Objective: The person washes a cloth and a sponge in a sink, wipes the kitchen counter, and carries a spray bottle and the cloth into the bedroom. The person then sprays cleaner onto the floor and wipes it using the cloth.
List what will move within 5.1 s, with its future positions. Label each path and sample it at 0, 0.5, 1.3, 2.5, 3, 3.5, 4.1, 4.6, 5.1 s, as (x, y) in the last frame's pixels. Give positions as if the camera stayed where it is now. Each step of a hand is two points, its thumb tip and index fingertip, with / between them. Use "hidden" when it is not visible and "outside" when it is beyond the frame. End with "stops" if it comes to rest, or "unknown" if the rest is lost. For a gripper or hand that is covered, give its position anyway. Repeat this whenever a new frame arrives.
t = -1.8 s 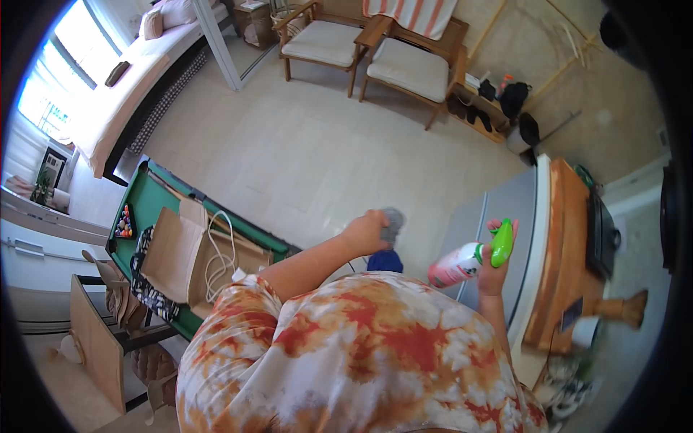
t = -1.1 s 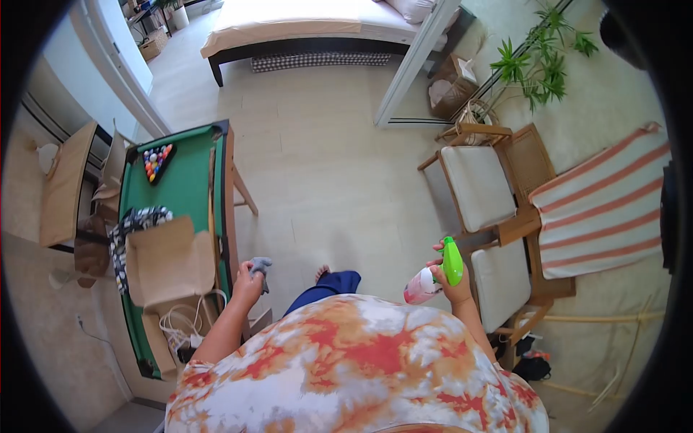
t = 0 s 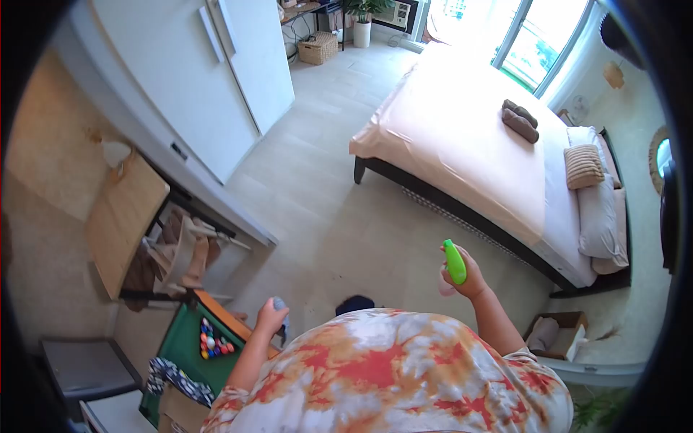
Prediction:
spray bottle with green trigger: (453, 268) (392, 109) (375, 39) (432, 9) (447, 13) (456, 39) (451, 55) (447, 64) (456, 57)
grey cleaning cloth: (281, 316) (278, 172) (289, 70) (397, 16) (422, 17) (438, 38) (445, 44) stops
left hand: (288, 302)/(279, 302) (269, 176)/(267, 176) (283, 66)/(285, 65) (392, 10)/(389, 10) (423, 15)/(423, 16) (434, 34)/(432, 34) (444, 41)/(443, 41) (444, 43)/(443, 43) (447, 46)/(446, 47)
right hand: (445, 271)/(448, 245) (390, 128)/(387, 111) (372, 48)/(376, 43) (429, 12)/(435, 14) (447, 16)/(452, 18) (459, 43)/(461, 46) (455, 57)/(458, 60) (454, 67)/(456, 70) (452, 61)/(457, 61)

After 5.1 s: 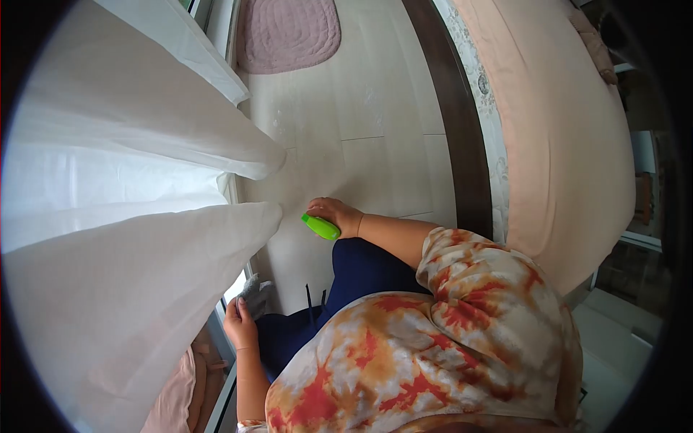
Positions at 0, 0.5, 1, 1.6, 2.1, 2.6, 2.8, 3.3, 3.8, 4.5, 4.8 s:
spray bottle with green trigger: (321, 224) (330, 219) (339, 214) stops
grey cleaning cloth: (253, 293) (322, 237) (385, 185) (395, 147) (391, 148) (387, 130) (386, 127) (407, 115) (265, 95) (277, 111) (370, 122)
sheer white curtain: (125, 216) (199, 214) (181, 171) (149, 202) (134, 184) (159, 175) stops
left hand: (243, 297)/(243, 299) (316, 170)/(343, 171) (290, 127)/(285, 116) (268, 171)/(268, 154) (234, 176)/(223, 152) (237, 195)/(215, 174) stops
right hand: (321, 230)/(308, 211) (355, 151)/(333, 150) (394, 169)/(385, 161) (365, 159)/(364, 149) (382, 161)/(382, 149) (387, 124)/(399, 113) (370, 124)/(382, 115) (391, 107)/(406, 101) (242, 110)/(242, 96) (251, 124)/(251, 114) (353, 124)/(361, 108)

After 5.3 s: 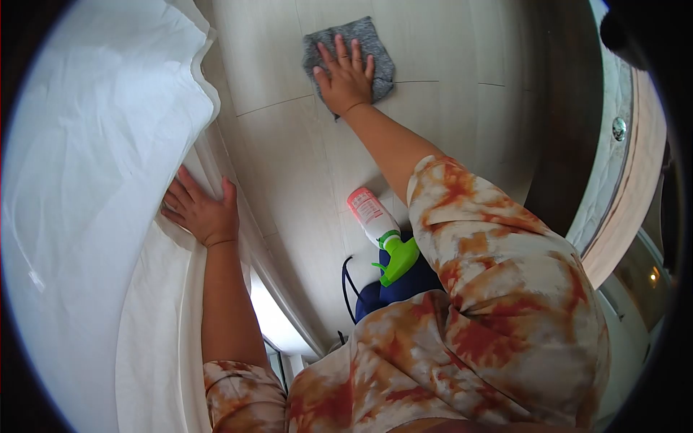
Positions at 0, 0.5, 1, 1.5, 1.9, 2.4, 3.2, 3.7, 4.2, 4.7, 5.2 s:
spray bottle with green trigger: (378, 227) (378, 227) (378, 227) (378, 227) (350, 289) (320, 291) (317, 287) (320, 299) (335, 313) (392, 343) (392, 345)
grey cleaning cloth: (348, 63) (288, 125) (467, 134) (469, 178) (424, 199) (344, 105) (277, 166) (314, 217) (345, 265) (429, 205) (401, 293)
left hand: (222, 176)/(178, 163) (218, 174)/(175, 163) (216, 171)/(176, 160) (353, 237)/(350, 202) (351, 254)/(329, 251) (319, 261)/(301, 261) (308, 259)/(298, 259) (314, 266)/(299, 268) (341, 282)/(317, 289) (390, 317)/(373, 328) (390, 320)/(377, 327)
right hand: (316, 67)/(320, 41) (274, 150)/(258, 130) (459, 117)/(471, 111) (461, 171)/(472, 158) (402, 204)/(407, 185) (319, 123)/(315, 95) (257, 189)/(247, 167) (280, 242)/(267, 233) (339, 281)/(328, 271) (411, 219)/(414, 205) (406, 301)/(398, 301)

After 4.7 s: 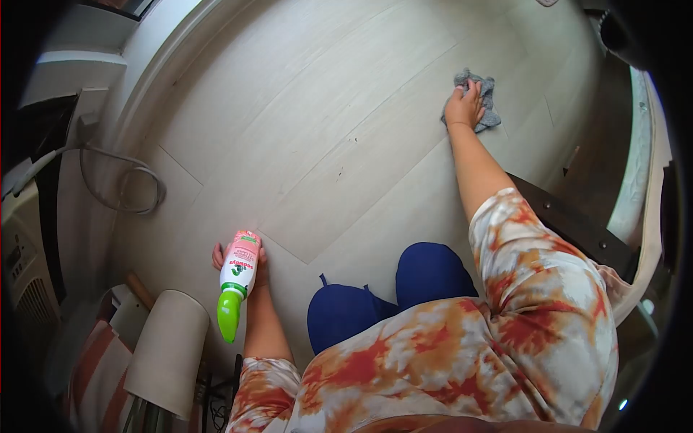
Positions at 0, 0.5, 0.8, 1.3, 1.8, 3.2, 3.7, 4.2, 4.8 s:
spray bottle with green trigger: (237, 275) (237, 275) (241, 273) (247, 272) (249, 322) (259, 322) (258, 321) (260, 319) (256, 311)
grey cleaning cloth: (474, 102) (329, 204) (451, 61) (193, 110) (408, 41) (162, 232) (185, 218) (173, 275) (173, 275)
left hand: (264, 243)/(219, 239) (264, 243)/(227, 240) (261, 241)/(225, 240) (250, 236)/(223, 238) (252, 294)/(233, 296) (249, 295)/(235, 294) stops
right hand: (459, 82)/(470, 76) (320, 232)/(307, 221) (424, 43)/(437, 30) (160, 139)/(158, 111) (377, 32)/(387, 13) (156, 248)/(146, 229) (189, 232)/(176, 222) (141, 285)/(130, 276) (57, 248)/(24, 253)

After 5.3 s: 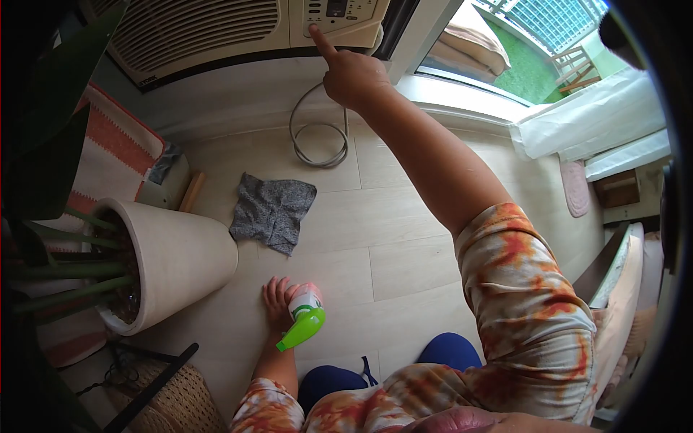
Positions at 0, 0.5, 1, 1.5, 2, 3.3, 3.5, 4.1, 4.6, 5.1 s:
spray bottle with green trigger: (304, 310) (312, 312) (316, 318) (302, 318) (299, 312) (285, 297) (291, 374) (277, 406) (285, 405) (286, 406)
grey cleaning cloth: (272, 212) (271, 211) (238, 197) (471, 273) (382, 204) (491, 316) (490, 318) (255, 277) (197, 270) (199, 280)
left hand: (298, 291)/(294, 284) (302, 297)/(293, 283) (302, 295)/(294, 282) (311, 297)/(299, 279) (322, 297)/(306, 278) (317, 308)/(294, 289) (317, 371)/(295, 357) (275, 386)/(259, 384) stops
right hand: (343, 74)/(318, 32) (249, 230)/(236, 214) (219, 217)/(215, 207) (461, 264)/(472, 255) (354, 201)/(354, 187) (485, 316)/(492, 305) (488, 307)/(498, 305) (226, 287)/(228, 263) (169, 289)/(170, 274) (180, 298)/(173, 283)

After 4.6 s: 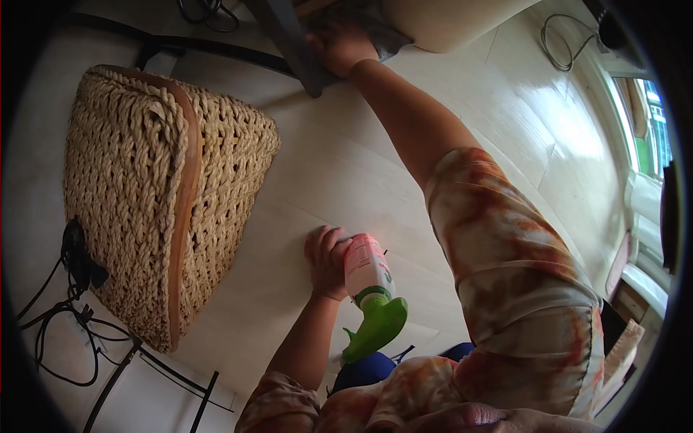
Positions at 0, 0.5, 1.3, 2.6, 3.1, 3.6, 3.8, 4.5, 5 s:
spray bottle with green trigger: (369, 285) (371, 286) (375, 288) (355, 258) (310, 366) (327, 385) (354, 397) (387, 417) (267, 390)
grey cleaning cloth: (368, 39) (357, 53) (454, 144) (445, 214) (494, 317) (453, 376) (455, 377) (454, 378) (465, 343)
left hand: (360, 251)/(346, 237) (360, 248)/(347, 234) (364, 253)/(353, 235) (385, 277)/(363, 243) (329, 362)/(305, 345) (335, 384)/(322, 375) (356, 398)/(339, 378) (398, 411)/(407, 405) (262, 390)/(240, 387)
right hand: (306, 36)/(314, 25) (313, 56)/(307, 39) (425, 127)/(441, 110) (415, 203)/(424, 179) (492, 302)/(503, 291) (454, 365)/(466, 364) (455, 365)/(468, 363) (456, 366)/(469, 363) (466, 336)/(472, 331)

